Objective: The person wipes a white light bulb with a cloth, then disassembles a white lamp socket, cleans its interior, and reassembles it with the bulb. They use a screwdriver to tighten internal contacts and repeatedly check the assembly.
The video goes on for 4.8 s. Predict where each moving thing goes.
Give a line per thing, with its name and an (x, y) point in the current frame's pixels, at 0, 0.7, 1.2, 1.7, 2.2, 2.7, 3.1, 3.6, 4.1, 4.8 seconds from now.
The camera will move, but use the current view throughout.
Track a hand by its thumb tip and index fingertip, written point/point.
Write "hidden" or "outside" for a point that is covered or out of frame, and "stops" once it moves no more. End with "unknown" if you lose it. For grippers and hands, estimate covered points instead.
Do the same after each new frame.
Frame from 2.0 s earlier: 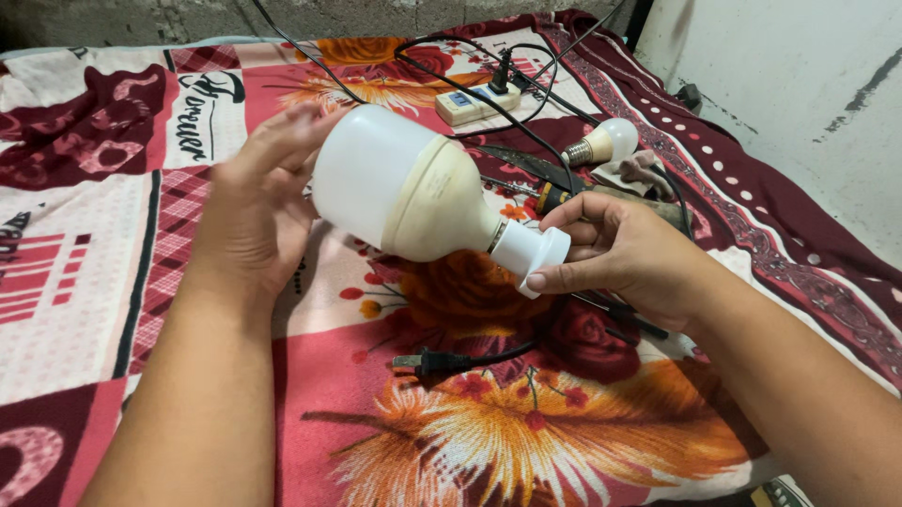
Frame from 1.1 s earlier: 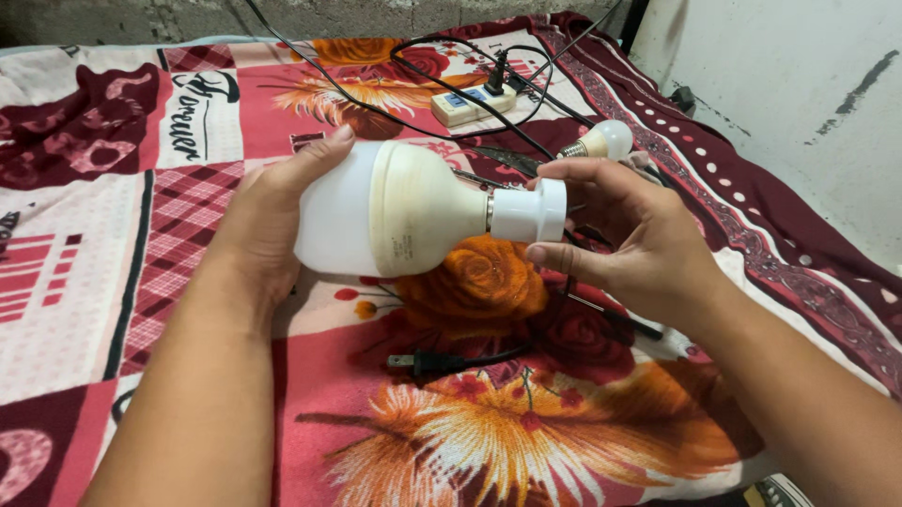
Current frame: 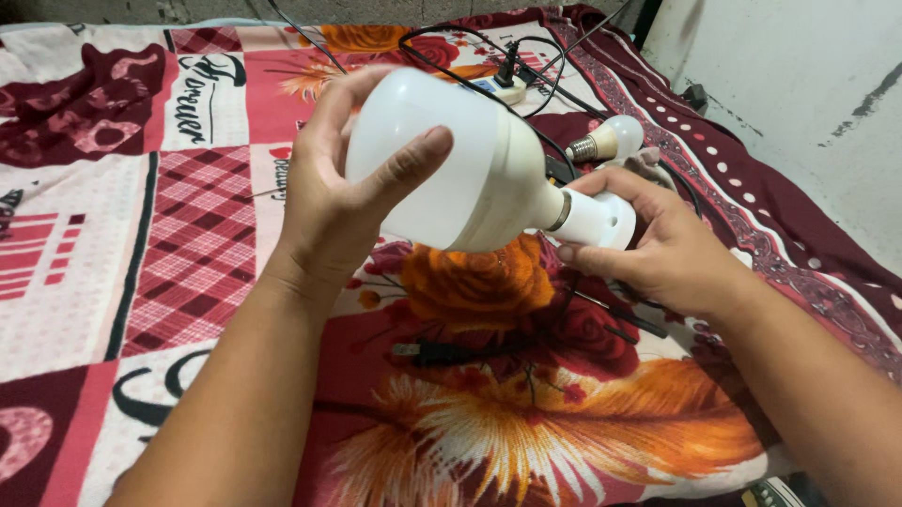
large white light bulb: (451, 163) (434, 201) (461, 184) (473, 152) (441, 204) (469, 166) (447, 171) (462, 162) (469, 155) (472, 160)
white lamp socket: (598, 223) (581, 227) (610, 214) (616, 210) (603, 222) (615, 220) (620, 212) (611, 225) stops
left hand: (439, 138)/(408, 69) (393, 102)/(427, 158) (408, 142)/(399, 176) (391, 134)/(422, 123) (393, 114)/(409, 196) (436, 175)/(415, 105) (394, 97)/(402, 167) (426, 116)/(417, 140) (452, 157)/(436, 83) (392, 104)/(415, 75)
right hand: (571, 260)/(564, 212) (568, 251)/(563, 188) (573, 244)/(578, 186) (571, 239)/(584, 183) (578, 240)/(588, 186) (573, 246)/(589, 190) (582, 238)/(598, 182) (570, 253)/(579, 198) (573, 249)/(578, 205) (571, 252)/(575, 210)

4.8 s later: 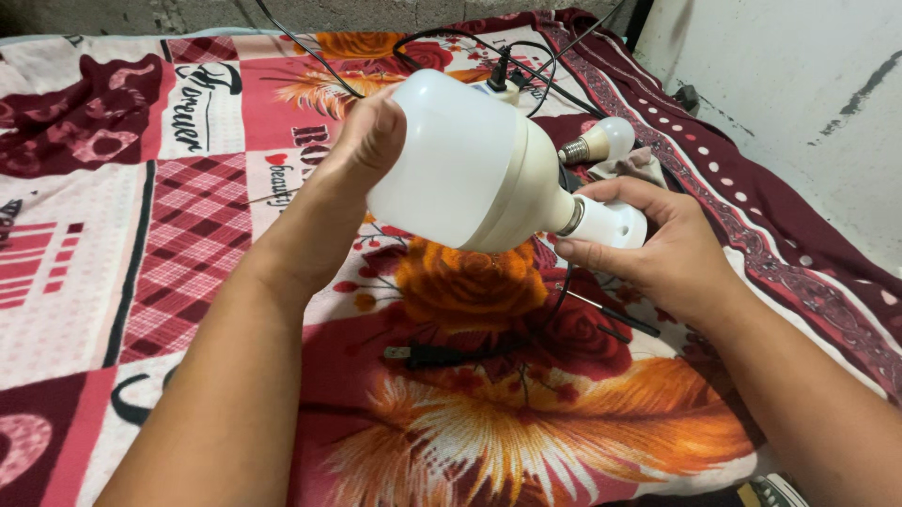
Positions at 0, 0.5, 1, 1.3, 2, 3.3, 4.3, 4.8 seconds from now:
large white light bulb: (465, 163) (470, 161) (472, 177) (466, 179) (466, 172) (468, 173) (444, 216) (439, 209)
white lamp socket: (609, 225) (609, 228) (610, 231) (605, 231) (608, 226) (613, 226) (586, 238) (573, 230)
left hand: (384, 109)/(409, 81) (411, 207)/(399, 80) (399, 187)/(386, 94) (392, 148)/(388, 105) (356, 113)/(387, 118) (401, 162)/(392, 103) (405, 150)/(423, 161) (392, 146)/(413, 155)
right hand: (566, 253)/(570, 212) (567, 254)/(572, 214) (569, 261)/(576, 218) (564, 260)/(570, 217) (566, 256)/(573, 214) (573, 256)/(578, 223) (543, 269)/(555, 258) (563, 274)/(558, 239)

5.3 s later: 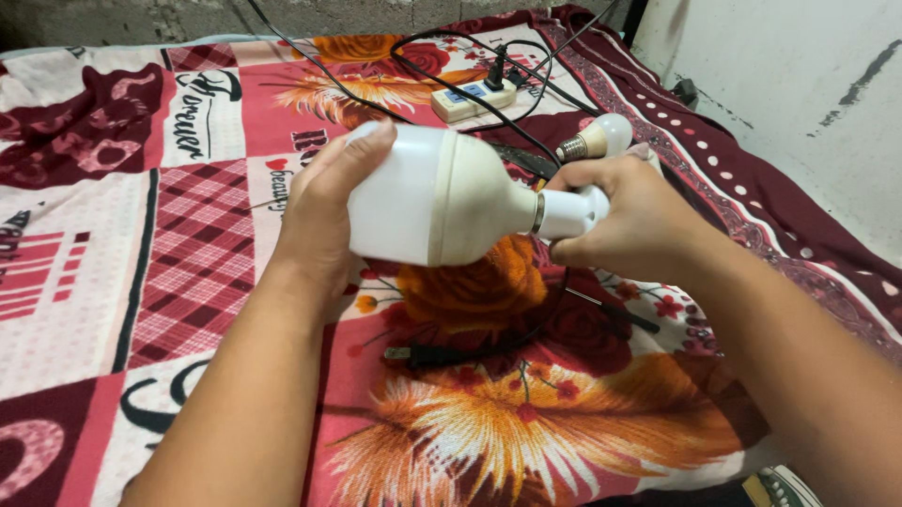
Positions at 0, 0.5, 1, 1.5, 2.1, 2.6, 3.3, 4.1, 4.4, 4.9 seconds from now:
large white light bulb: (434, 196) (423, 160) (451, 102) (362, 65) (375, 108) (379, 110) (344, 107) (385, 108) (392, 114) (379, 105)
white lamp socket: (571, 213) (552, 211) (567, 172) (438, 151) (435, 177) (419, 194) (389, 171) (445, 140) (458, 152) (424, 153)
black and yellow screwdriver: (585, 192) (585, 192) (585, 192) (585, 192) (585, 192) (585, 192) (585, 192) hidden hidden (546, 197)
black power cord with plug: (547, 317) (547, 317) (547, 317) (573, 263) (602, 253) (503, 301) (535, 303) (481, 208) (544, 289) (535, 289)
small off-white cloth: (640, 155) (640, 155) (640, 155) (640, 155) (703, 171) (714, 196) stops
left hand: (380, 130)/(404, 135) (392, 128)/(405, 127) (457, 127)/(476, 155) (472, 130)/(463, 150) (439, 137)/(441, 167) (408, 146)/(433, 177) (365, 127)/(407, 148) (395, 118)/(465, 110) (411, 125)/(464, 121) (382, 122)/(447, 117)
right hand: (556, 253)/(551, 217) (535, 250)/(532, 213) (526, 215)/(547, 176) (639, 158)/(676, 154) (784, 110)/(790, 152) (563, 304)/(550, 299) (527, 244)/(525, 244) (485, 220)/(494, 207) (476, 166)/(483, 164) (563, 202)/(573, 183)

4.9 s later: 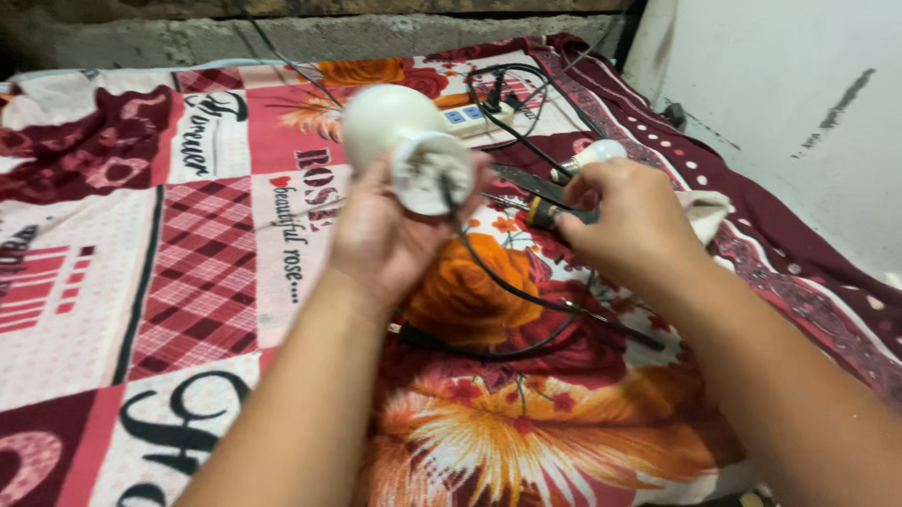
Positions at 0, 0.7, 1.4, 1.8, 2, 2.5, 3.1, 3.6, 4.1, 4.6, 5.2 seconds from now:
large white light bulb: (390, 127) (356, 134) (355, 124) (360, 125) (359, 126) (359, 127) (359, 126) (360, 127) (366, 127) (352, 133) (350, 130)
white lamp socket: (431, 172) (420, 167) (407, 161) (415, 164) (416, 165) (416, 166) (416, 167) (419, 168) (426, 170) (429, 174) (421, 168)
black and yellow screwdriver: (547, 214) (557, 169) (562, 236) (534, 253) (537, 255) (532, 258) (539, 271) (539, 270) (549, 279) (541, 265) (538, 264)
black power cord with plug: (536, 300) (540, 296) (534, 291) (505, 279) stops
left hand: (393, 142)/(453, 139) (374, 134)/(440, 138) (365, 133)/(430, 132) (370, 135)/(431, 132) (371, 137)/(433, 133) (371, 137)/(433, 134) (372, 139)/(434, 135) (375, 139)/(437, 135) (384, 139)/(444, 138) (388, 145)/(444, 146) (378, 146)/(438, 143)
right hand: (563, 219)/(572, 201) (552, 201)/(581, 173) (570, 261)/(570, 269) (535, 277)/(545, 272) (534, 281)/(544, 276) (533, 281)/(536, 292) (555, 266)/(542, 300) (554, 266)/(546, 304) (561, 257)/(530, 315) (538, 296)/(559, 276) (544, 291)/(541, 297)

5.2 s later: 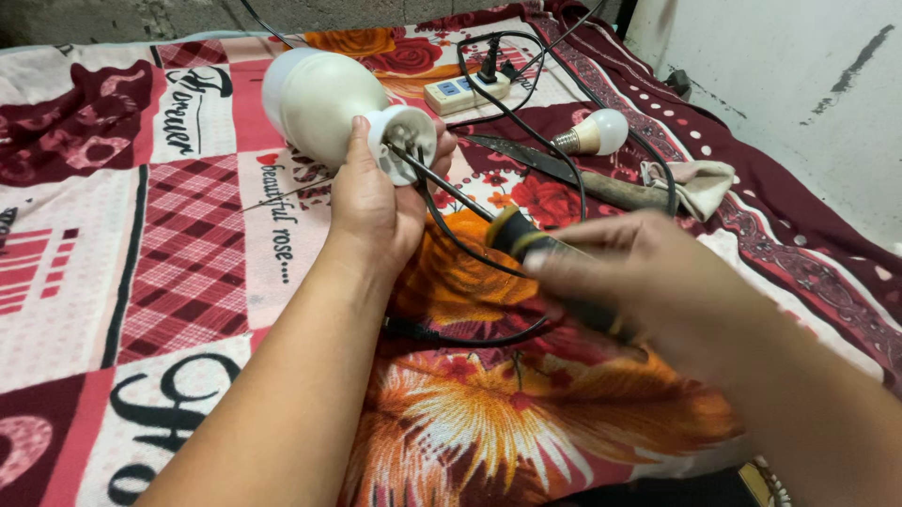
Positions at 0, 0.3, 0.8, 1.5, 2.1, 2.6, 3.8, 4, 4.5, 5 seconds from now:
large white light bulb: (324, 104) (321, 106) (320, 107) (314, 104) (343, 117) (341, 113) (349, 110) stops
white lamp socket: (402, 144) (401, 143) (395, 137) (383, 133) (439, 149) (428, 136) (422, 144) stops
black and yellow screwdriver: (519, 239) (535, 214) (516, 256) (523, 240) (534, 154) (546, 218) (531, 261) (531, 259) (529, 259) (534, 270)
black power cord with plug: (488, 262) (499, 268) (462, 240) (488, 253) (499, 265) (512, 260) (482, 254) stops
left hand: (355, 121)/(419, 116) (353, 121)/(414, 114) (343, 114)/(413, 101) (332, 114)/(401, 97) (385, 122)/(453, 111) (375, 111)/(439, 91) (368, 118)/(430, 102) (369, 118)/(433, 103) stops
right hand: (528, 269)/(526, 275) (545, 260)/(561, 233) (529, 291)/(518, 262) (529, 285)/(533, 247) (477, 198)/(503, 177) (531, 239)/(551, 258) (521, 288)/(524, 305) (519, 282)/(526, 303) (530, 281)/(528, 307) (526, 299)/(523, 277)

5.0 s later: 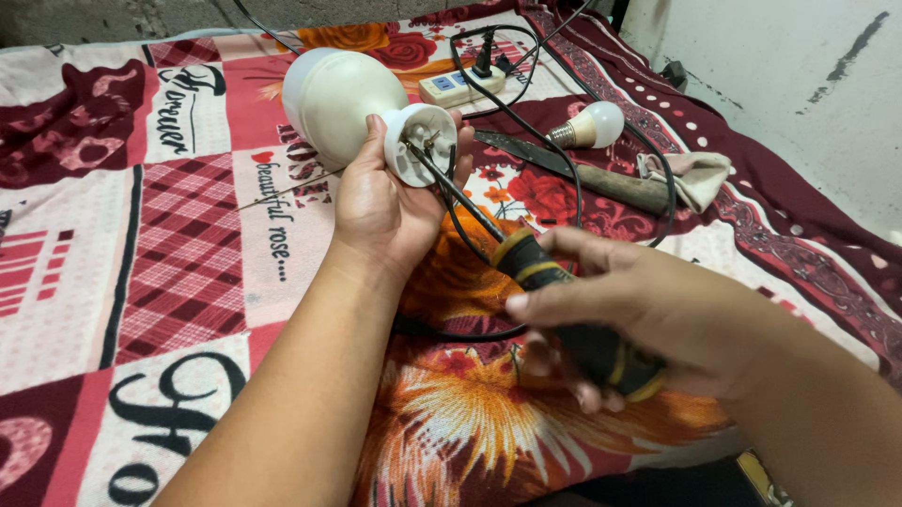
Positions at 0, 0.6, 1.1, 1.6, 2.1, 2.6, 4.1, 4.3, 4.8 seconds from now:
large white light bulb: (344, 103) (348, 104) (345, 106) (348, 106) (348, 104) (355, 92) (360, 98) stops
white lamp socket: (420, 144) (425, 149) (421, 144) (426, 151) (426, 152) (400, 138) (419, 149) (418, 148) (411, 145)
black and yellow screwdriver: (530, 265) (539, 249) (531, 256) (547, 270) (542, 266) (521, 259) (519, 251) hidden hidden
black power cord with plug: (476, 251) (497, 270) (484, 259) (491, 268) (486, 266) (461, 236) (496, 276) (494, 276) (564, 218)
right hand: (522, 294)/(520, 271) (556, 253)/(544, 270) (535, 270)/(538, 250) (542, 259)/(515, 271) (548, 246)/(522, 266) (543, 244)/(515, 261) (462, 160)/(483, 158) (425, 155)/(439, 143) (411, 157)/(418, 146)

